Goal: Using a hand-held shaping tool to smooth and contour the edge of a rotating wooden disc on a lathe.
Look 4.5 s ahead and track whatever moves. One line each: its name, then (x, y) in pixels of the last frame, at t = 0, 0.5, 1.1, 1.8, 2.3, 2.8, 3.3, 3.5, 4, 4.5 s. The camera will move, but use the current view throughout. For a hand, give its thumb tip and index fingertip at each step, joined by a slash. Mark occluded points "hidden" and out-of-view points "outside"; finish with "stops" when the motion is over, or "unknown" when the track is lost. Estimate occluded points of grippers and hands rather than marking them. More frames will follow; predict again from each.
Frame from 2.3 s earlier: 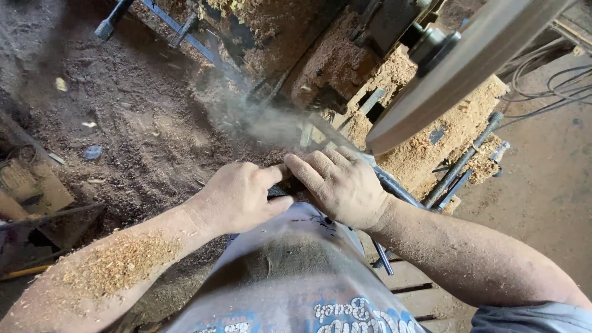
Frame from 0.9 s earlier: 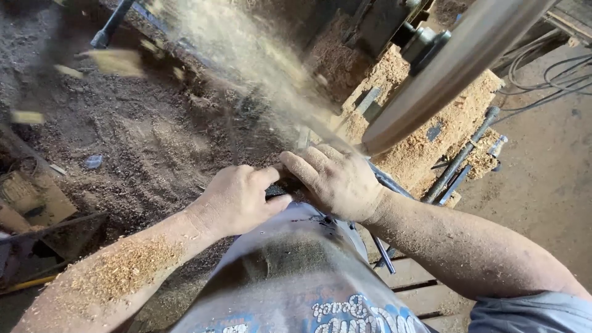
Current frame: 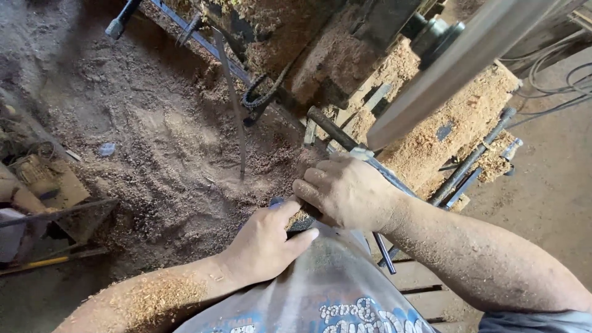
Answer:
flat metal turning chisel: (305, 213) (310, 212) (308, 212) (307, 212) (295, 205) (269, 162) (271, 156) (271, 155) (273, 154) (275, 151)
left hand: (312, 232)/(299, 226) (317, 230)/(306, 222) (317, 228)/(295, 229) (316, 226)/(303, 223) (307, 214)/(285, 219) (270, 183)/(262, 172) (278, 177)/(263, 161) (279, 174)/(267, 158) (279, 167)/(261, 157) (280, 160)/(263, 157)
right hand: (303, 197)/(312, 194) (306, 201)/(317, 196) (307, 195)/(309, 192) (318, 186)/(303, 185) (299, 195)/(283, 179) (283, 180)/(267, 154) (290, 164)/(274, 148) (289, 164)/(274, 145) (289, 165)/(273, 142) (286, 162)/(276, 139)

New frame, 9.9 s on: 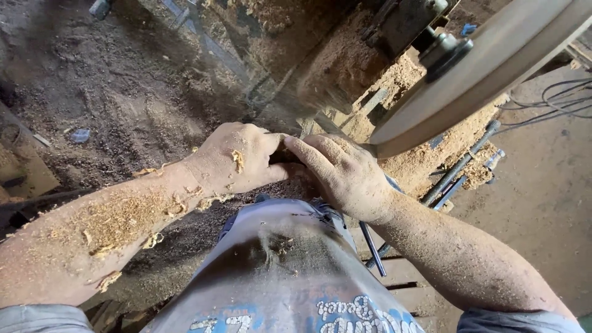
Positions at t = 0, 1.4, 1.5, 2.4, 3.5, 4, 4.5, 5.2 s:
flat metal turning chisel: (283, 151) (285, 157) (284, 158) (283, 156) (284, 154) (285, 161) (284, 156) (301, 211)
left hand: (289, 166)/(267, 158) (289, 178)/(274, 165) (288, 178)/(275, 166) (289, 175)/(280, 159) (286, 175)/(269, 164) (291, 181)/(278, 165) (287, 176)/(270, 163) (304, 235)/(295, 221)
right hand: (302, 160)/(286, 137) (308, 169)/(287, 146) (308, 169)/(285, 148) (305, 166)/(283, 143) (303, 165)/(284, 141) (309, 173)/(287, 150) (309, 166)/(286, 145) (299, 201)/(284, 174)

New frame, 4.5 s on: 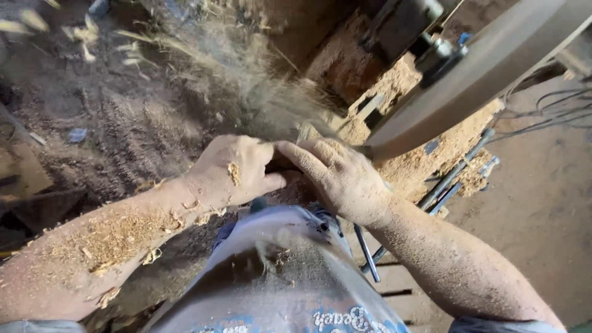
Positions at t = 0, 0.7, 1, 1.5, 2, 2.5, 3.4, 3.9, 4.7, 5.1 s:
flat metal turning chisel: (279, 157) (295, 213) (309, 223) (317, 220) (316, 221) (318, 224) (284, 193) (278, 160) (279, 153) (277, 152)
left hand: (282, 177)/(266, 164) (298, 237)/(290, 223) (319, 241)/(308, 219) (327, 240)/(319, 221) (324, 239)/(307, 233) (326, 239)/(308, 229) (288, 219)/(280, 200) (281, 183)/(259, 176) (288, 175)/(269, 165) (285, 170)/(265, 161)
right hand: (304, 167)/(281, 145) (293, 202)/(279, 174) (311, 210)/(307, 200) (317, 209)/(317, 203) (323, 207)/(321, 203) (316, 208)/(317, 203) (292, 206)/(273, 168) (289, 165)/(273, 140) (293, 159)/(274, 136) (290, 155)/(269, 131)

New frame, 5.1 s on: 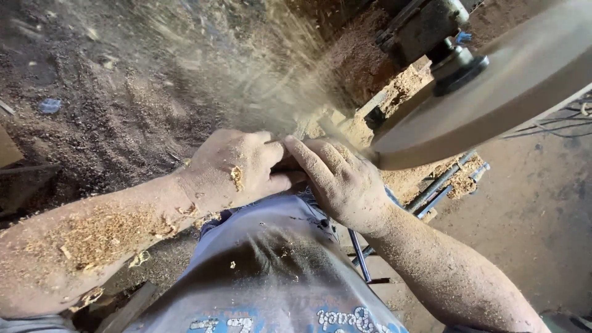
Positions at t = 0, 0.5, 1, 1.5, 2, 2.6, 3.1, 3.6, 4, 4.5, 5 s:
flat metal turning chisel: (287, 156) (288, 157) (286, 163) (279, 177) (237, 183) (136, 222) (140, 229) (164, 197) (165, 208) (161, 212) (157, 217)
left hand: (293, 175)/(270, 162) (288, 176)/(273, 163) (285, 186)/(274, 166) (281, 188)/(276, 172) (219, 207)/(201, 211) (137, 234)/(111, 230) (142, 239)/(118, 249) (162, 207)/(139, 210) (163, 217)/(144, 223) (159, 221)/(147, 226) (165, 220)/(161, 227)
right hand: (304, 164)/(284, 137) (308, 166)/(287, 139) (302, 180)/(293, 151) (300, 209)/(283, 172) (467, 332)/(457, 332) (359, 241)/(360, 239) (361, 232)/(359, 233) (371, 256)/(370, 256) (570, 297)/(554, 301) outside/(541, 41) outside/(546, 25)

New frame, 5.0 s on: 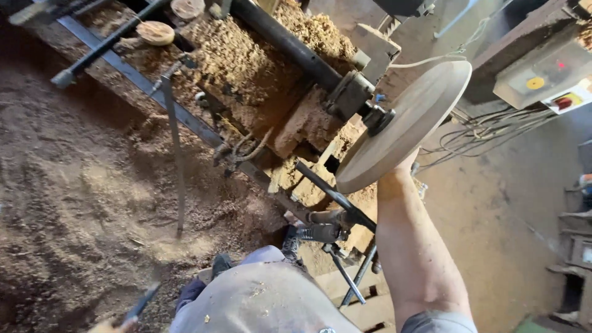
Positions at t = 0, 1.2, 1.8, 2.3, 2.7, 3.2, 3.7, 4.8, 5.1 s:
flat metal turning chisel: (139, 307) (169, 284) (167, 294) (166, 299) (168, 305) (170, 306) (175, 305) (176, 301) hidden
large wooden disc: (404, 126) (418, 124) (414, 121) (412, 120) (403, 126) (401, 125) (404, 123) (412, 119) (411, 121)
left hand: (148, 307)/(143, 318) (168, 295)/(158, 309) (166, 303)/(154, 325) (167, 308)/(156, 329) (168, 315)/outside (171, 315)/outside (176, 313)/outside (174, 314)/(155, 328) (160, 314)/(148, 314)
right hand: (441, 97)/(421, 95) (370, 153)/(375, 146) (379, 150)/(387, 138) (386, 152)/(397, 135) (462, 106)/(475, 78) (477, 101)/(496, 66) (451, 93)/(465, 72) (454, 96)/(471, 70) (467, 107)/(495, 60)

